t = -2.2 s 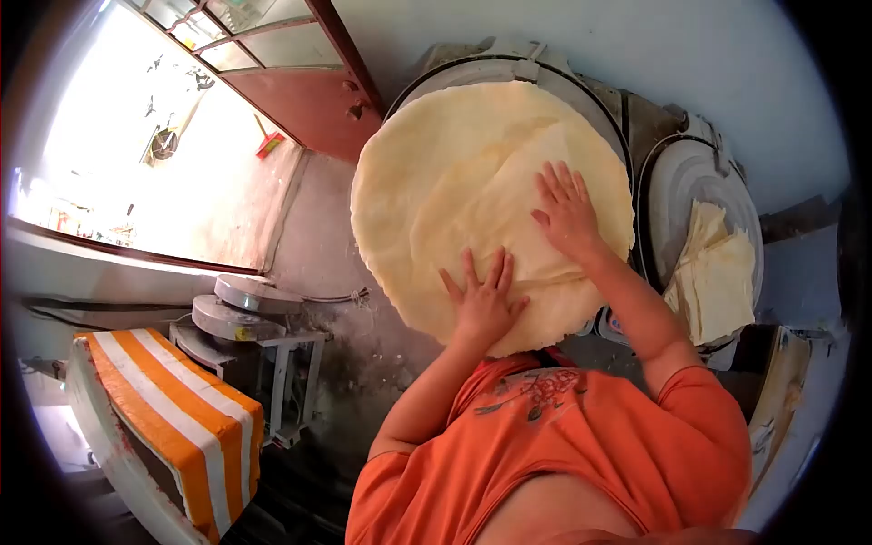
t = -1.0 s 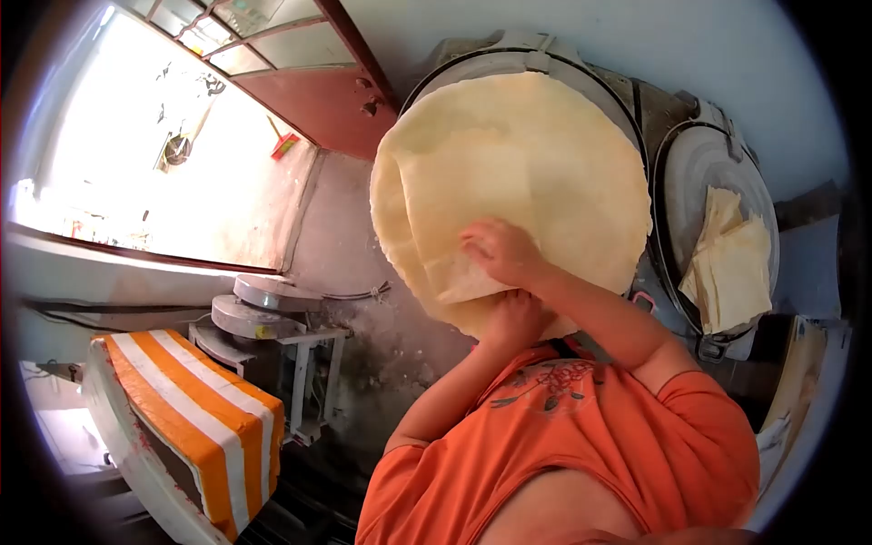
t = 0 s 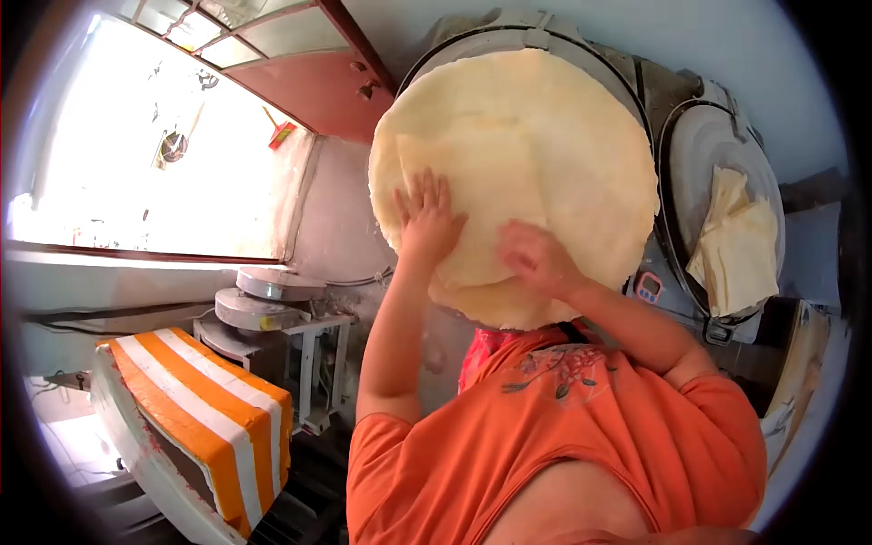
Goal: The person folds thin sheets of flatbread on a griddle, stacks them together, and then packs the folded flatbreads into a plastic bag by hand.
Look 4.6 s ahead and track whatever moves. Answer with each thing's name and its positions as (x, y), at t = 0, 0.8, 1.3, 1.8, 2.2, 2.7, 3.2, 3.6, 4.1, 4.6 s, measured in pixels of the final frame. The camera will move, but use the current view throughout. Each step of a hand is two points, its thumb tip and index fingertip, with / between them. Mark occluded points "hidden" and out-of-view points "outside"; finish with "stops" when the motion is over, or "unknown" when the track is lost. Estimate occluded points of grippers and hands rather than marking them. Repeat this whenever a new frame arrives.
thin flatbread sheet: (473, 207) (685, 179) (792, 202) (713, 158) stops
thin flatbread sheet: hidden (523, 179) (523, 179) (523, 179) (523, 179) (523, 179) (520, 185) (503, 166) (456, 133) (465, 103)
left hand: (463, 215)/(440, 178) (526, 288)/(531, 254) (571, 298)/(579, 269) (553, 326)/(554, 294) (550, 326)/(546, 291) (545, 330)/(551, 299) (578, 295)/(574, 286) (457, 170)/(445, 175) (445, 218)/(421, 193) (417, 160)/(419, 148)
right hand: (507, 270)/(497, 239) (720, 193)/(717, 164) (810, 208)/(814, 195) (726, 184)/(730, 171) (681, 212)/(678, 201) (643, 272)/(634, 269) (628, 277)/(620, 257) (606, 292)/(605, 282) (583, 270)/(581, 262) (417, 158)/(419, 141)

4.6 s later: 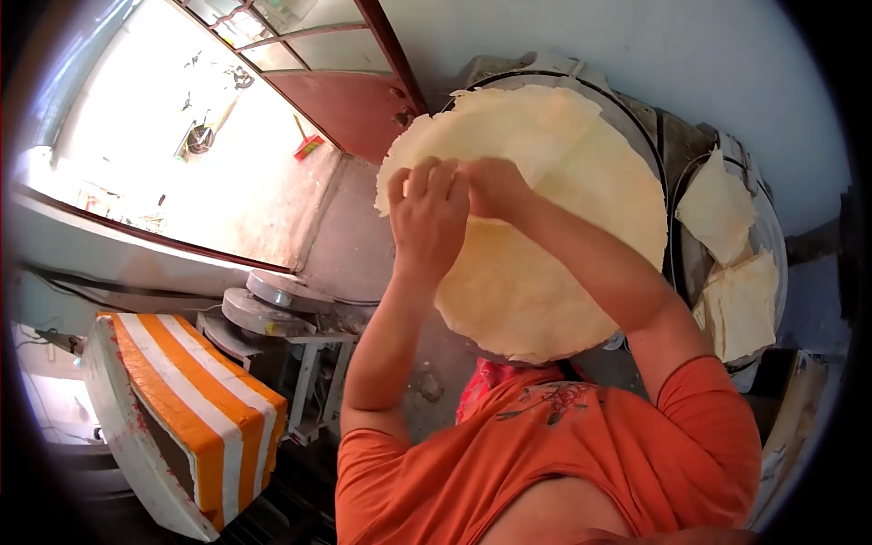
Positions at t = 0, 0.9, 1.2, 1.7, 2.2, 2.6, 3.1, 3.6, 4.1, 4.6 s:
thin flatbread sheet: (497, 143) (503, 134) (528, 151) (566, 180) (573, 213) (569, 216) (572, 217) (573, 219) (545, 208) (563, 230)
left hand: (457, 194)/(461, 183) (438, 217)/(424, 189) unknown
right hand: (453, 191)/(456, 176) (435, 172)/(453, 174) unknown

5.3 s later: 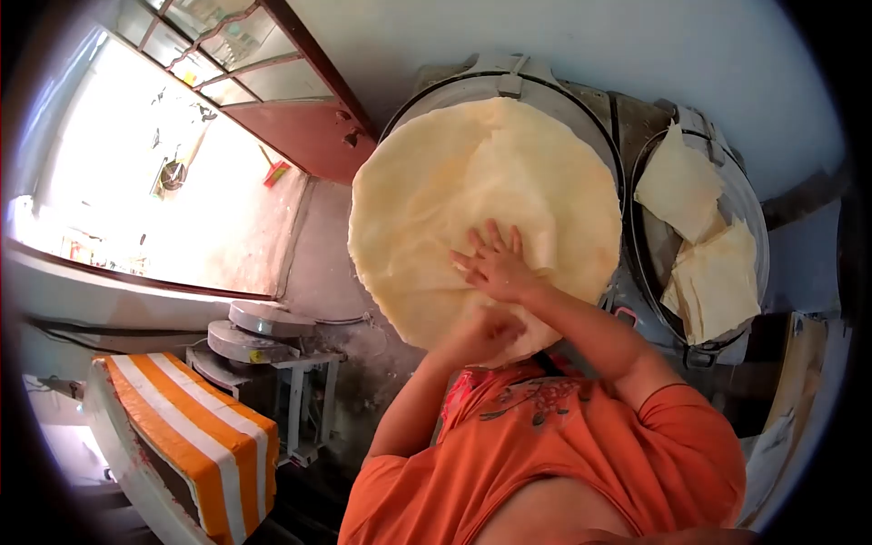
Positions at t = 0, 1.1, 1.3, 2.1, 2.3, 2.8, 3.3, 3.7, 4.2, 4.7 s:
thin flatbread sheet: (490, 218) (481, 220) (479, 220) (483, 226) (482, 226) (494, 223) (492, 210) (436, 244) (447, 252) (458, 243)
left hand: (517, 337)/(520, 310) (490, 288)/(476, 256) (490, 287)/(477, 255) (422, 265)/(415, 261) (405, 274)/(398, 266) (481, 299)/(465, 263) (528, 321)/(509, 297) (506, 345)/(497, 336) unknown
right hand: (469, 275)/(455, 252) (530, 137)/(516, 125) (504, 195)/(491, 167) (515, 260)/(513, 227) (515, 260)/(514, 226) (549, 224)/(561, 205) (474, 228)/(474, 210) (463, 255)/(461, 237) (451, 241)/(460, 205) (489, 255)/(510, 228)

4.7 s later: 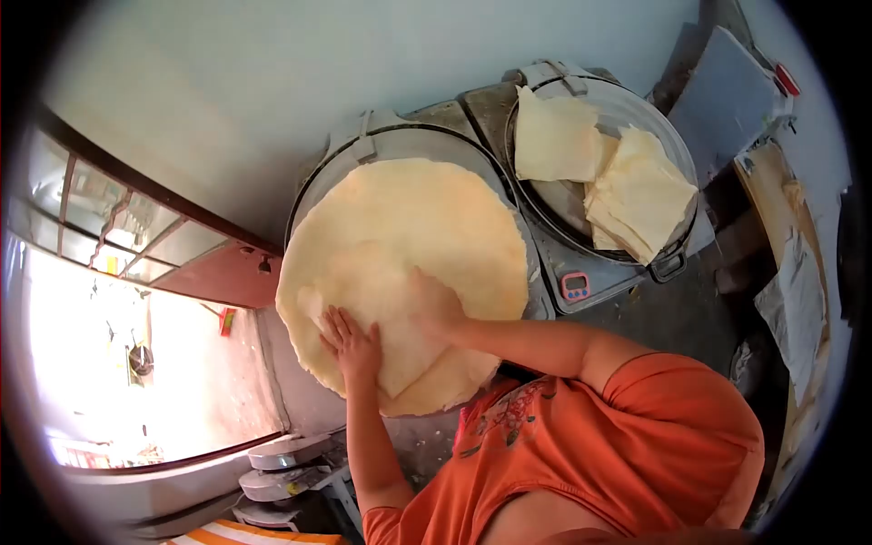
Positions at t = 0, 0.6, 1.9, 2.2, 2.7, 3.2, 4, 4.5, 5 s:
thin flatbread sheet: (381, 313) (480, 135) (549, 134) stops
thin flatbread sheet: hidden (402, 288) (402, 288) (401, 292) (390, 271) (344, 258) (314, 239) (279, 155) (431, 260)
left hand: (375, 326)/(339, 310) (358, 386)/(332, 367) (454, 402)/(450, 378) (474, 387)/(460, 368) (324, 296)/(324, 296) (264, 316)/(247, 319) (269, 343)/(240, 331) (336, 301)/(262, 303) (396, 351)/(388, 332)
right hand: (410, 310)/(415, 277) (508, 125)/(502, 100) (512, 328)/(503, 325) (478, 311)/(474, 307) (477, 343)/(470, 333) (455, 321)/(451, 312) (252, 283)/(258, 280) (348, 40)/(326, 42) (535, 208)/(529, 204)

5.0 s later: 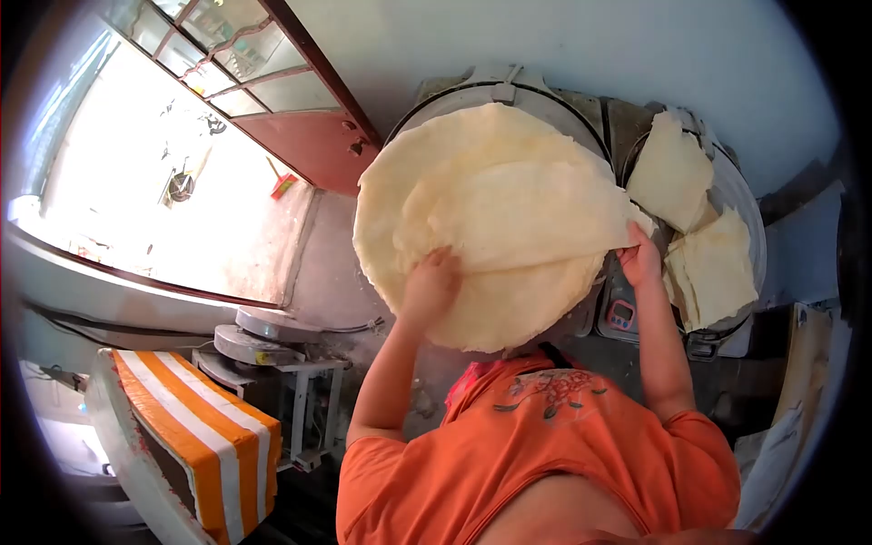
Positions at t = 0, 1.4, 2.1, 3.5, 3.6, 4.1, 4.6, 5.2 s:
thin flatbread sheet: (518, 218) (484, 210) (484, 218) (444, 236) (446, 239) (455, 241) (456, 241) (461, 248)
left hand: (452, 275)/(455, 255) (520, 322)/(510, 302) (502, 284)/(481, 247) (449, 235)/(423, 210) (449, 237)/(418, 211) (449, 242)/(417, 214) stops
right hand: (633, 223)/(629, 217) (489, 267)/(479, 250) (526, 194)/(545, 163) (448, 230)/(445, 193) (444, 234)/(441, 198) (479, 176)/(461, 159) (471, 183)/(469, 180) (480, 245)/(490, 239)

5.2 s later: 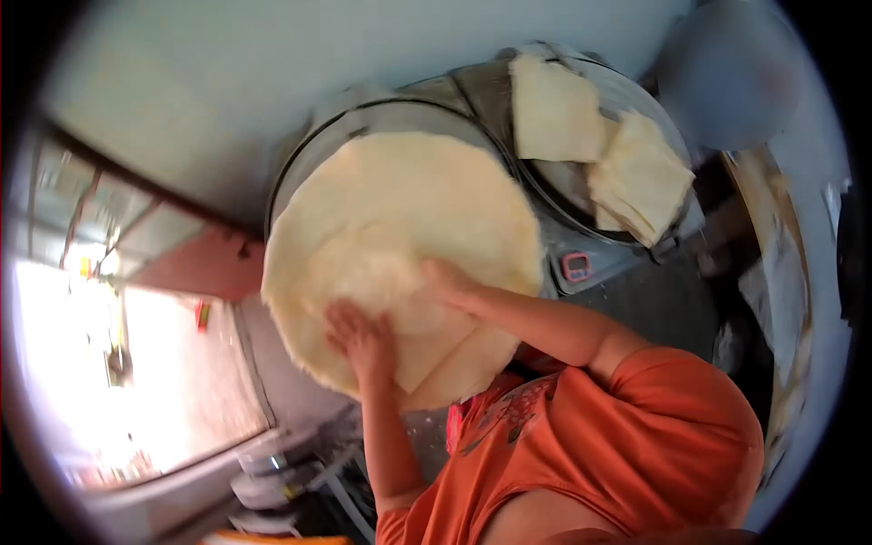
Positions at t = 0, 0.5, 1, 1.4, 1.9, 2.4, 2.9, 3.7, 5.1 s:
thin flatbread sheet: (395, 307) (634, 135) (657, 173) (671, 173) (658, 170) (653, 164) hidden hidden hidden
stack of folded flatbreads: (642, 177) (642, 177) (642, 177) (642, 177) (639, 179) (632, 174) (714, 186) (772, 244) (793, 174)
left hand: (381, 316)/(341, 301) (484, 314)/(470, 282) (657, 296)/(662, 268) (671, 282)/(672, 261) (655, 275)/(659, 255) (658, 261)/(651, 249) (720, 195)/(729, 205) (776, 238)/(767, 245) (805, 187)/(802, 185)
right hand: (412, 298)/(418, 284) (664, 153)/(656, 130) (675, 198)/(673, 192) (678, 216)/(673, 227) (664, 213)/(663, 228) (660, 194)/(650, 197) (775, 235)/(761, 217) (800, 261)/(796, 256) (817, 195)/(811, 185)

